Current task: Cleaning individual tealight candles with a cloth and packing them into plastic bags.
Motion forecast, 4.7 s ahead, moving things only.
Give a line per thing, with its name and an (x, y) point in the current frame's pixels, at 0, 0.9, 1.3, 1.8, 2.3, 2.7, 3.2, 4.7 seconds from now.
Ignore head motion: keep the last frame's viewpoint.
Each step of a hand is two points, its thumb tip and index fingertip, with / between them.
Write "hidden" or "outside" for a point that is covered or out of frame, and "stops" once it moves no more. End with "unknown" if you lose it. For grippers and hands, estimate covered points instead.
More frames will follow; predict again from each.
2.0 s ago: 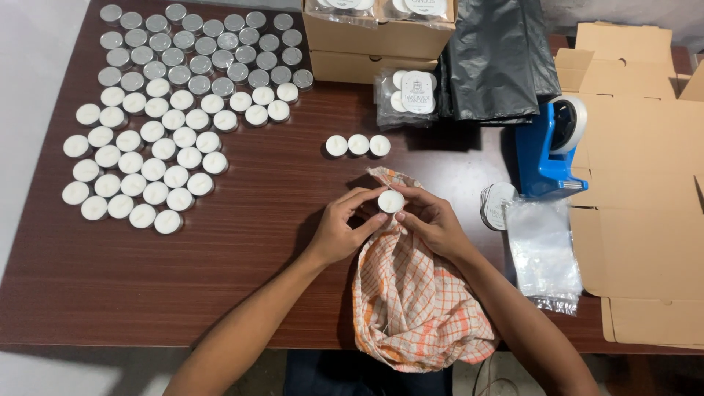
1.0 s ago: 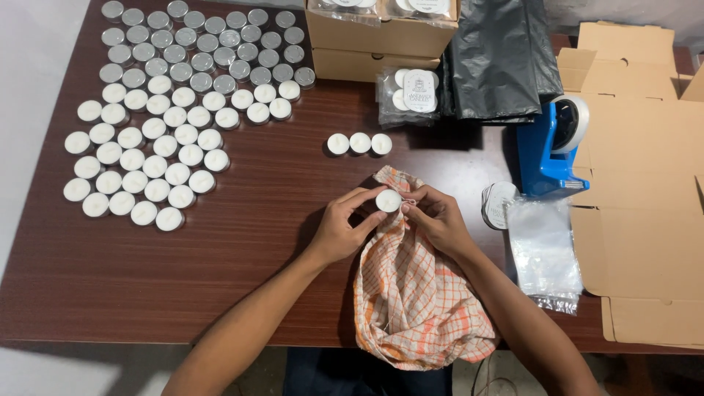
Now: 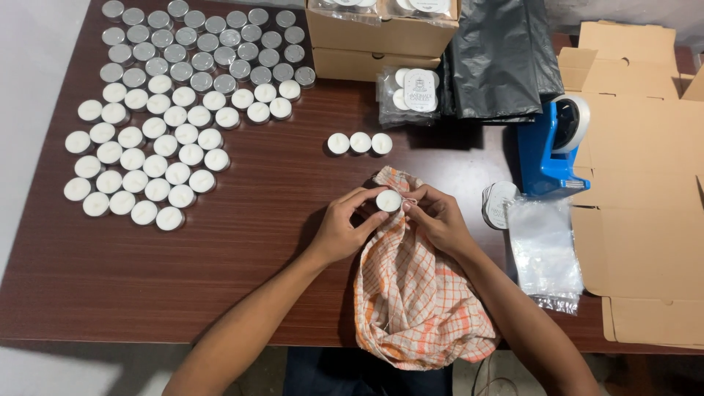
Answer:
right hand: (404, 206)/(400, 198) (405, 203)/(401, 188) (398, 211)/(392, 182) (398, 215)/(394, 190) (404, 206)/(400, 194) stops

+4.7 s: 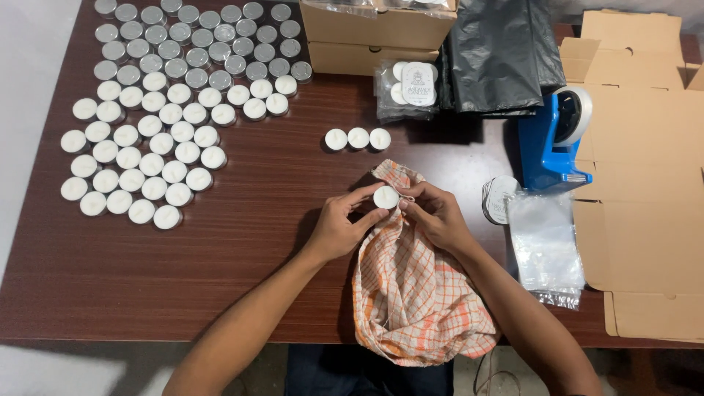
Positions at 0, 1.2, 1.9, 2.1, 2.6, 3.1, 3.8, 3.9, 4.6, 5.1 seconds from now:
orange checkered cloth: (417, 288) (418, 288) (416, 287) (416, 288) (424, 301) (411, 292) (661, 221) (634, 219) (654, 238) (654, 238)
white tealight candle: (386, 198) (386, 197) (337, 163) stops
left hand: (388, 212)/(385, 184) (386, 211)/(386, 182) (342, 176)/(326, 159) (348, 176)/(325, 153) (326, 164)/(308, 155) (319, 166)/(317, 162) (327, 171)/(325, 168) (324, 171)/(323, 167) stops
right hand: (403, 205)/(399, 193) (403, 203)/(400, 194) (395, 206)/(392, 200) (394, 206)/(394, 201) (408, 230)/(398, 224) (405, 305)/(418, 276) (680, 221)/(689, 223) (619, 227)/(667, 213) (531, 289)/(535, 273) (541, 287)/(545, 283)

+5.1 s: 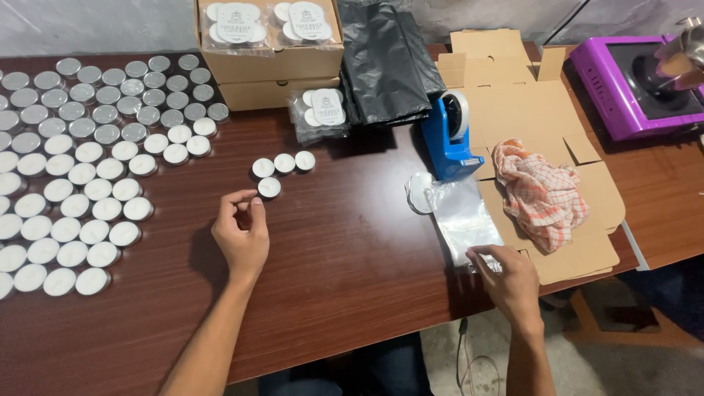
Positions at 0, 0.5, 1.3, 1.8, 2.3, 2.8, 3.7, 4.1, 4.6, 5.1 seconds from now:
white tealight candle: (268, 187) (268, 187) (268, 187) (268, 187) (311, 199) (349, 189) (341, 219) (321, 230) (283, 215) (272, 206)
white tealight candle: (305, 161) (305, 161) (305, 161) (305, 161) (305, 161) (305, 161) (305, 161) (305, 161) (305, 161) (323, 170)
clear plastic bag: (466, 223) (386, 236) (304, 205) (205, 170) (250, 178) (294, 195) (322, 216) (326, 215) (289, 196) (278, 182)
left hand: (255, 201)/(255, 196) (310, 233)/(331, 238) (290, 209)/(286, 190) (192, 185)/(191, 174) (235, 189)/(230, 180) (276, 201)/(273, 192) (301, 212)/(313, 204) (299, 211)/(315, 201) (252, 197)/(273, 176) (240, 188)/(260, 168)
right hand: (470, 257)/(473, 253) (432, 251)/(437, 249) (346, 206)/(354, 192) (301, 199)/(293, 186) (311, 217)/(317, 205) (342, 202)/(345, 175) (354, 228)/(337, 198) (360, 210)/(353, 192) (340, 191)/(340, 176) (326, 191)/(332, 175)

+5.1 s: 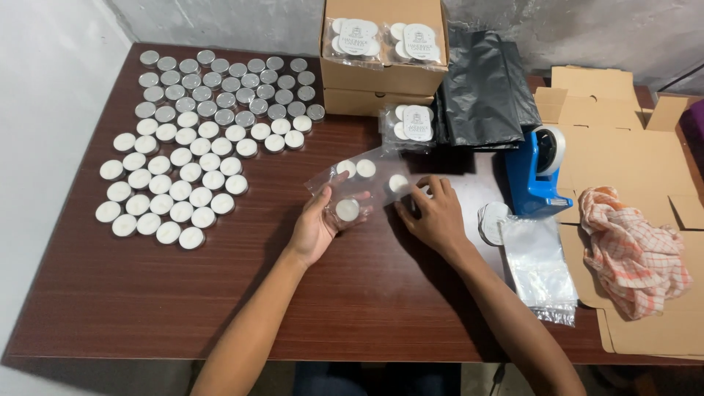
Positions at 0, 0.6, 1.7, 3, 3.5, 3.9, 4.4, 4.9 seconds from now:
white tealight candle: (348, 209) (362, 222) (377, 238) (322, 195) (342, 211) (358, 224) (366, 229) (369, 232)
white tealight candle: (398, 184) (426, 187) (397, 224) (307, 176) (331, 189) (350, 203) (359, 209) (364, 212)
white tealight candle: (365, 168) (365, 168) (365, 168) (366, 168) (401, 199) (433, 193) (440, 205) (432, 205)
clear plastic bag: (360, 188) (381, 204) (397, 224) (329, 165) (355, 184) (378, 201) (390, 210) (389, 216)
left hand: (328, 187)/(347, 172) (346, 196)/(366, 185) (375, 225)/(390, 220) (301, 178)/(323, 166) (325, 188)/(349, 177) (346, 204)/(371, 192) (352, 210)/(381, 197) (364, 216)/(388, 203)
right hand: (399, 204)/(408, 191) (420, 197)/(432, 181) (415, 232)/(411, 209) (373, 192)/(369, 172) (398, 211)/(412, 198) (427, 205)/(435, 184) (437, 217)/(437, 191) (429, 221)/(432, 193)

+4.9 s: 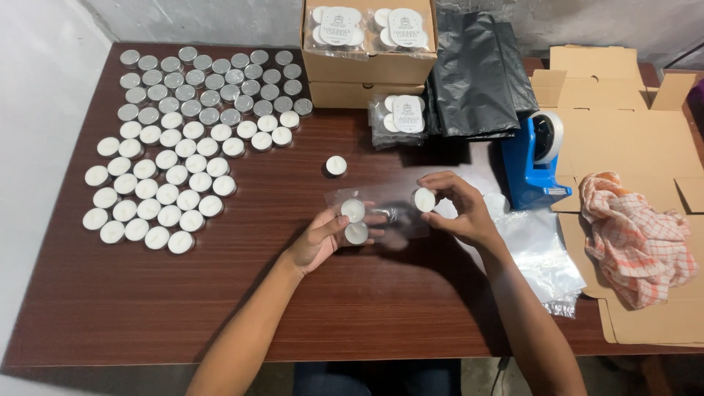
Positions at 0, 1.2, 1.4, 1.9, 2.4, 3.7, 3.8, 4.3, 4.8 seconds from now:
white tealight candle: (355, 232) (292, 194) (293, 193) (313, 206) (327, 215) (372, 228) (382, 230) (404, 232) (402, 241)
white tealight candle: (352, 210) (273, 176) (274, 175) (299, 185) (317, 194) (354, 222) (363, 224) (382, 236) (380, 247)
white tealight candle: (424, 199) (302, 177) (303, 177) (327, 194) (346, 209) (381, 213) (392, 214) (408, 216) (403, 224)
white tealight candle: (336, 165) (336, 165) (336, 165) (401, 143) (388, 173) (363, 205) (371, 206) (383, 218) (379, 229)
clear plastic bag: (377, 213) (296, 159) (298, 158) (325, 178) (346, 190) (370, 200) (378, 201) (390, 210) (384, 220)
left hand: (350, 216)/(376, 200) (257, 175)/(288, 156) (257, 174)/(286, 155) (286, 183)/(315, 164) (306, 196)/(338, 176) (352, 209)/(362, 198) (358, 214)/(364, 203) (365, 214)/(372, 207) (364, 218)/(367, 219)
right hand: (421, 216)/(423, 187) (360, 192)/(368, 177) (332, 182)/(349, 165) (402, 160)/(405, 135) (393, 188)/(388, 163) (396, 197)/(390, 193) (403, 195)/(397, 191) (410, 197)/(402, 190) (403, 202)/(394, 197)

